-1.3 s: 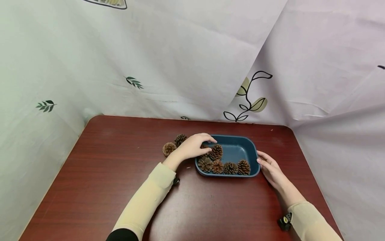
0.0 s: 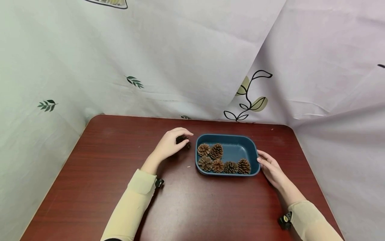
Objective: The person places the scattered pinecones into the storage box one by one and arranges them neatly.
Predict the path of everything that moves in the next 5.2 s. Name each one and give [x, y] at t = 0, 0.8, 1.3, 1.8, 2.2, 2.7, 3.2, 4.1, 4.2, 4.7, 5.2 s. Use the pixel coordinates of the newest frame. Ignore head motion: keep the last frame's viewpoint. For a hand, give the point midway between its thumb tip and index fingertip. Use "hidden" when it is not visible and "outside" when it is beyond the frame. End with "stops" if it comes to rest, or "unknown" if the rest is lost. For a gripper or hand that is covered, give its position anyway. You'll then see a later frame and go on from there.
round light brown pinecone: [170, 149] [170, 149] [170, 149] [170, 149] [171, 149] [171, 148] [171, 148] [172, 148] [173, 148] [178, 147] [184, 145]
left hand: [188, 138] [172, 139] [170, 145] [170, 148] [170, 150] [170, 149] [169, 148] [171, 147] [171, 148] [176, 146] [183, 145]

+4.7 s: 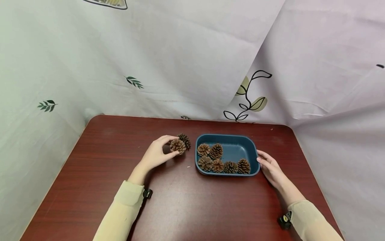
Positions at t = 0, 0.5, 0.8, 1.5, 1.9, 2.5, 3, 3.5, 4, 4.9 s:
round light brown pinecone: [177, 147] [184, 145] [189, 144] [205, 143] [217, 144] [228, 147] [232, 149] [231, 153] stops
left hand: [176, 146] [183, 145] [188, 143] [205, 143] [217, 144] [230, 149] [235, 151] [233, 155] stops

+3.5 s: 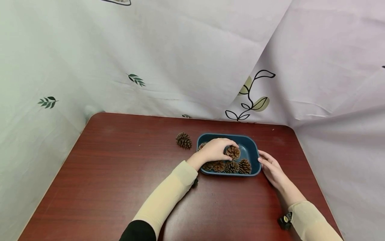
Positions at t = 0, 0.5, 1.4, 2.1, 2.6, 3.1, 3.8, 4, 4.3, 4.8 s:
left hand: [235, 155] [235, 154] [233, 155] [232, 154] [232, 154] [233, 154] [226, 146] [224, 145] [218, 143] [208, 140]

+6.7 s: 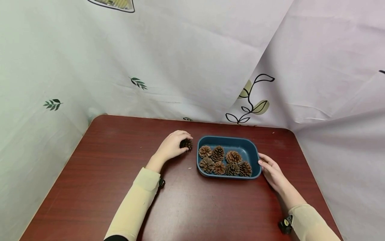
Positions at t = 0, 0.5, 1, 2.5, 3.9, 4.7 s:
dark brown pinecone: [186, 144] [186, 143] [185, 142] [183, 141] [188, 138] [210, 136]
left hand: [187, 144] [187, 144] [185, 142] [184, 140] [189, 137] [213, 136]

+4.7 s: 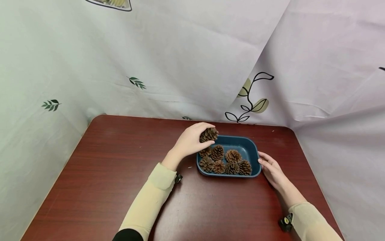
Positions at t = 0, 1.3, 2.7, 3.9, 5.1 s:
dark brown pinecone: [209, 135] [237, 141] [249, 147] [249, 153] [248, 153]
left hand: [212, 135] [241, 143] [252, 149] [251, 155] [249, 154]

